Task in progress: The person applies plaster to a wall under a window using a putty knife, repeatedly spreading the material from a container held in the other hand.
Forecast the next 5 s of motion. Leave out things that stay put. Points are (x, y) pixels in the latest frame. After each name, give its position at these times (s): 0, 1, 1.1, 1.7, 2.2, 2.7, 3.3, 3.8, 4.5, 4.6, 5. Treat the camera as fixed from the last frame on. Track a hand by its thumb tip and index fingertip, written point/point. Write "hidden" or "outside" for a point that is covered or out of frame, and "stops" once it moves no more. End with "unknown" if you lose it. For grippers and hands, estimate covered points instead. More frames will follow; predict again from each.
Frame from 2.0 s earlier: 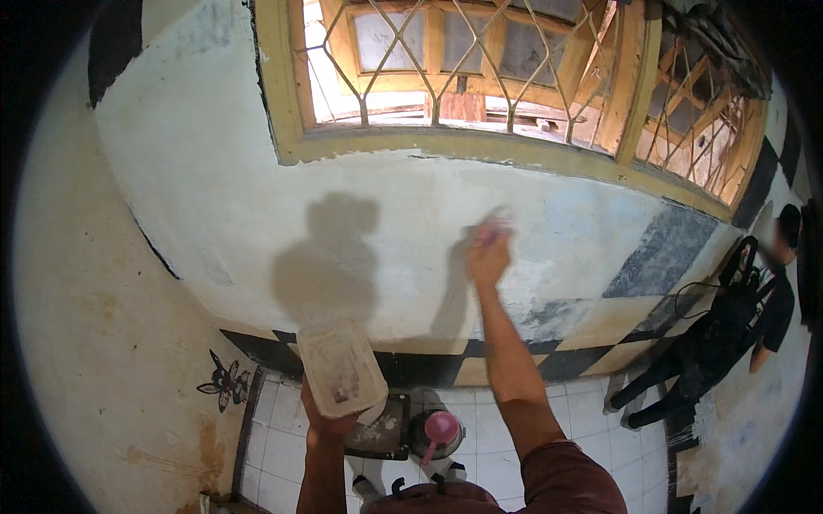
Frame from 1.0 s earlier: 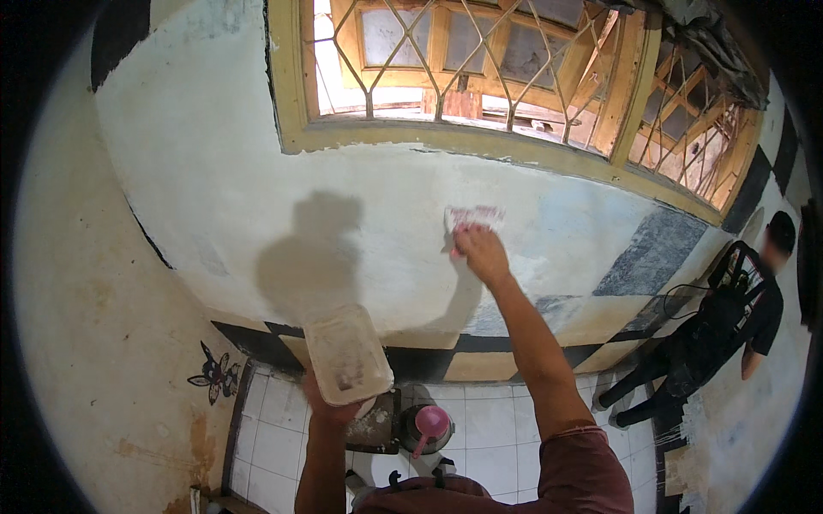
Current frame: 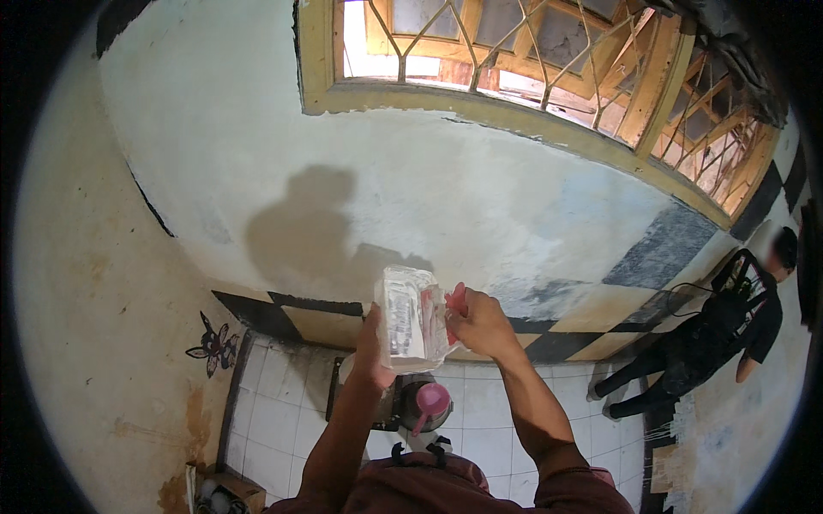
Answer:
translucent plastic plaster container: (411, 320) (412, 321) (412, 321) (416, 314) (392, 323) (387, 323) (380, 329) (383, 329) (378, 331) (383, 331) (387, 332)
red plastic putty knife: (444, 312) (440, 321) (442, 321) (530, 277) (561, 236) (543, 243) (542, 238) (546, 228) (548, 277) (552, 283) (551, 264)
left hand: (374, 303)/(404, 296) (385, 300)/(414, 293) (390, 305)/(417, 294) (384, 312)/(412, 299) (368, 322)/(388, 304) (394, 335)/(386, 305) (357, 325)/(371, 307) (359, 325)/(378, 307) (346, 328)/(371, 311) (349, 326)/(374, 310) (356, 329)/(377, 311)
right hand: (453, 313)/(456, 307) (451, 314)/(446, 313) (458, 311)/(452, 310) (537, 287)/(533, 288) (566, 233)/(564, 234) (555, 241)/(554, 245) (544, 238)/(544, 241) (546, 223)/(546, 229) (549, 281)/(550, 281) (552, 284)/(551, 284) (550, 267)/(550, 265)

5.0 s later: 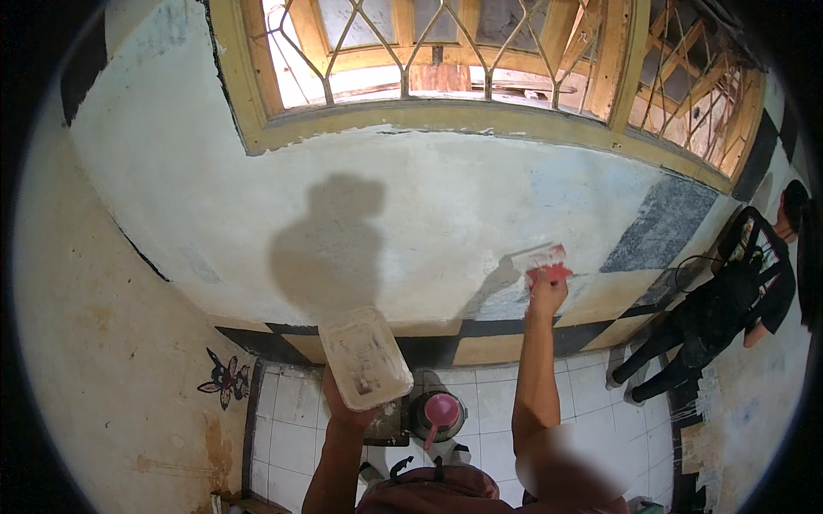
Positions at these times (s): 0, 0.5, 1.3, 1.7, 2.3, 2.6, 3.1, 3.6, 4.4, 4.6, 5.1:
translucent plastic plaster container: (365, 359) (372, 356) (347, 365) (347, 371) (349, 372) (349, 372) (359, 370) (377, 363) (362, 367) (379, 356) (393, 350)
red plastic putty knife: (541, 263) (547, 246) (522, 277) (543, 263) (529, 254) (531, 286) (541, 282) (547, 245) (451, 283) (476, 294) (435, 344)
left hand: (332, 358)/(353, 338) (367, 372)/(363, 338) (315, 365)/(338, 344) (313, 373)/(339, 353) (317, 371)/(341, 353) (314, 373)/(337, 350) (323, 371)/(347, 349) (334, 367)/(357, 346) (332, 368)/(355, 347) (350, 358)/(371, 339) (357, 339)/(385, 325)
right hand: (541, 266)/(540, 264) (538, 257)/(546, 256) (513, 295)/(516, 294) (535, 280)/(541, 270) (530, 254)/(528, 254) (530, 273)/(531, 272) (539, 275)/(542, 277) (523, 244)/(534, 247) (460, 301)/(464, 290) (475, 309)/(479, 304) (446, 349)/(452, 342)

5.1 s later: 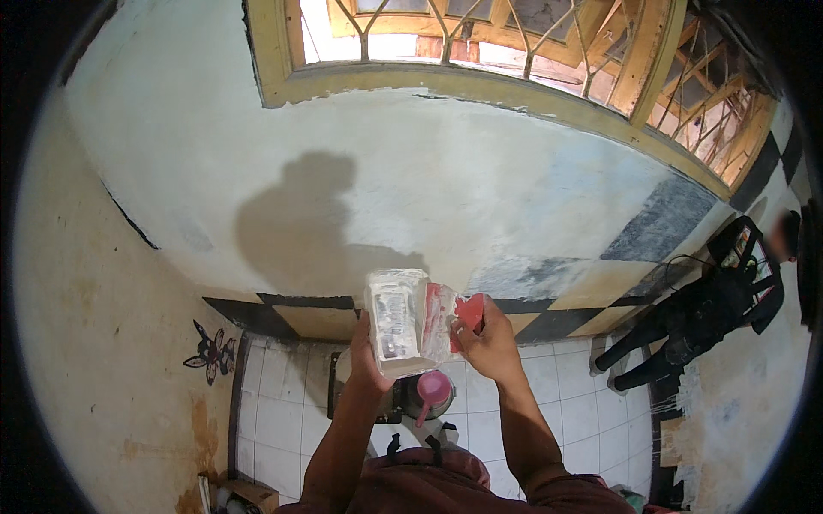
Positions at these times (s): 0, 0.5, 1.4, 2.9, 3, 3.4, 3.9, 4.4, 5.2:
translucent plastic plaster container: (404, 323) (398, 328) (401, 323) (407, 330) (406, 328) (396, 318) (353, 342) (348, 349) (359, 343)
red plastic putty knife: (449, 316) (431, 304) (409, 311) (429, 320) (433, 322) (462, 308) (500, 269) (501, 268) (515, 239)
left hand: (366, 310)/(396, 296) (366, 316)/(398, 297) (383, 319)/(407, 301) (380, 310)/(411, 306) (378, 309)/(410, 305) (364, 311)/(391, 297) (333, 348)/(350, 326) (313, 350)/(340, 329) (360, 357)/(352, 324)
right hand: (460, 321)/(466, 315) (446, 316)/(449, 305) (427, 322)/(429, 312) (437, 317)/(433, 310) (444, 318)/(439, 311) (479, 303)/(473, 300) (505, 269)/(507, 266) (504, 271)/(508, 267) (514, 234)/(512, 232)

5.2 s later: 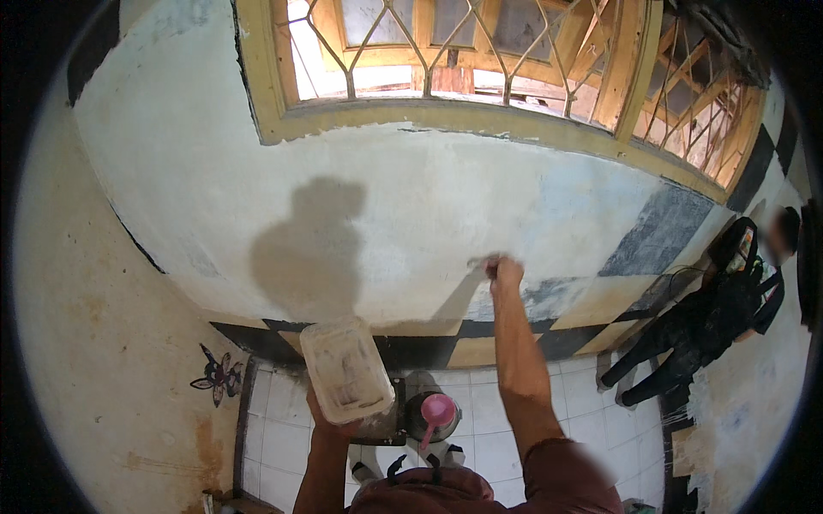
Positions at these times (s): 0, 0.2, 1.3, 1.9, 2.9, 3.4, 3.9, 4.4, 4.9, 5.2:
translucent plastic plaster container: (346, 370) (334, 379) (335, 374) (333, 374) (328, 377) (329, 378) (339, 373) (333, 378) stops
red plastic putty knife: (499, 262) (492, 255) (492, 292) (487, 295) (503, 223) (499, 256) (493, 288) (506, 250) (515, 223) (500, 196)
left hand: (347, 383)/(340, 352) (337, 390)/(326, 360) (333, 390)/(328, 358) (324, 385)/(329, 357) (342, 402)/(320, 363) (330, 391)/(323, 359) (347, 392)/(331, 356) (321, 392)/(321, 361) (337, 401)/(323, 362) (319, 391)/(320, 360)
right hand: (498, 257)/(496, 255) (498, 259)/(500, 252) (495, 287)/(497, 283) (490, 293)/(494, 285) (506, 230)/(505, 226) (502, 253)/(501, 251) (500, 286)/(499, 282) (504, 238)/(503, 240) (516, 221)/(518, 222) (498, 231)/(497, 225)

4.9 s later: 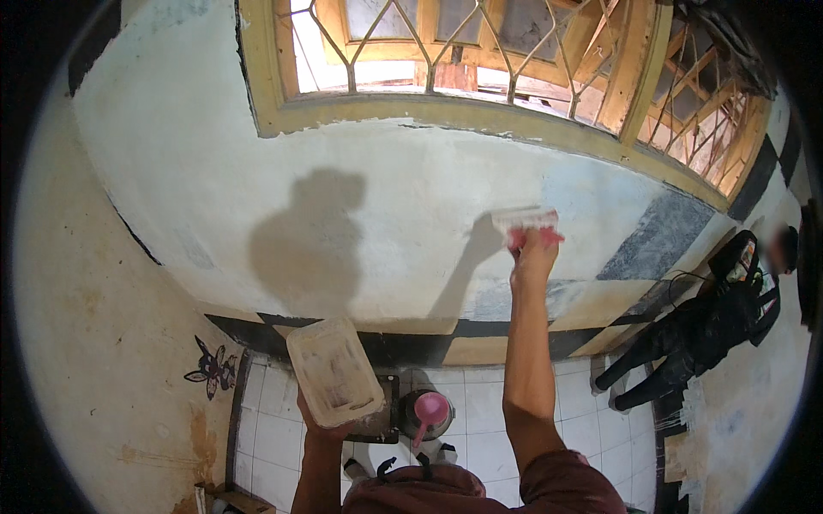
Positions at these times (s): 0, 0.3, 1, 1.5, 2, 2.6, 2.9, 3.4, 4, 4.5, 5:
translucent plastic plaster container: (334, 373) (331, 370) (322, 367) (306, 375) (308, 377) (326, 379) (310, 383) (314, 383) (317, 377) (319, 383) (294, 390)
red plastic putty knife: (527, 225) (513, 197) (480, 266) (508, 205) (492, 212) (486, 213) (499, 250) (486, 261) (524, 234) (581, 279) (434, 272)
left hand: (337, 396)/(326, 356) (320, 386)/(323, 354) (303, 380)/(314, 352) (287, 385)/(302, 363) (284, 385)/(304, 363) (333, 395)/(319, 366) (286, 392)/(301, 368) (316, 395)/(309, 369) (293, 391)/(303, 368) (295, 391)/(308, 371) (294, 399)/(280, 377)
right hand: (528, 223)/(530, 224) (510, 232)/(509, 226) (492, 279)/(486, 266) (500, 217)/(505, 217) (489, 242)/(478, 222) (487, 241)/(472, 218) (500, 272)/(491, 250) (481, 279)/(479, 261) (509, 255)/(507, 239) (572, 291)/(580, 281) (429, 283)/(439, 272)

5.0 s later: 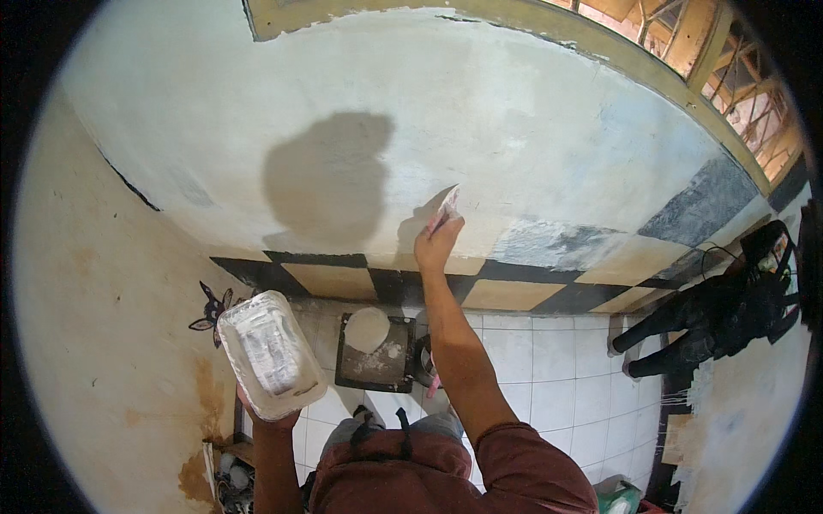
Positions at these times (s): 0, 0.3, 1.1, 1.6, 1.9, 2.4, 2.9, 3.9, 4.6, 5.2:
translucent plastic plaster container: (271, 355) (272, 355) (295, 361) (319, 360) (331, 353) (331, 346) (340, 343) (340, 343) (329, 353) (322, 356)
red plastic putty knife: (445, 209) (493, 220) (545, 225) (481, 241) (477, 252) (480, 221) (512, 232) (413, 217) (439, 244) (591, 232)
left hand: (269, 367)/(258, 338) (237, 367)/(258, 342) (268, 364)/(287, 342) (304, 366)/(308, 344) (317, 361)/(322, 339) (310, 349)/(321, 330) (323, 350)/(331, 331) (335, 353)/(331, 330) (305, 357)/(317, 339) (293, 357)/(311, 343)
right hand: (438, 222)/(451, 209) (479, 237)/(490, 220) (533, 243)/(542, 238) (470, 256)/(481, 233) (473, 269)/(471, 254) (473, 230)/(489, 223) (496, 252)/(496, 242) (409, 229)/(427, 211) (428, 272)/(430, 266) (570, 246)/(577, 242)

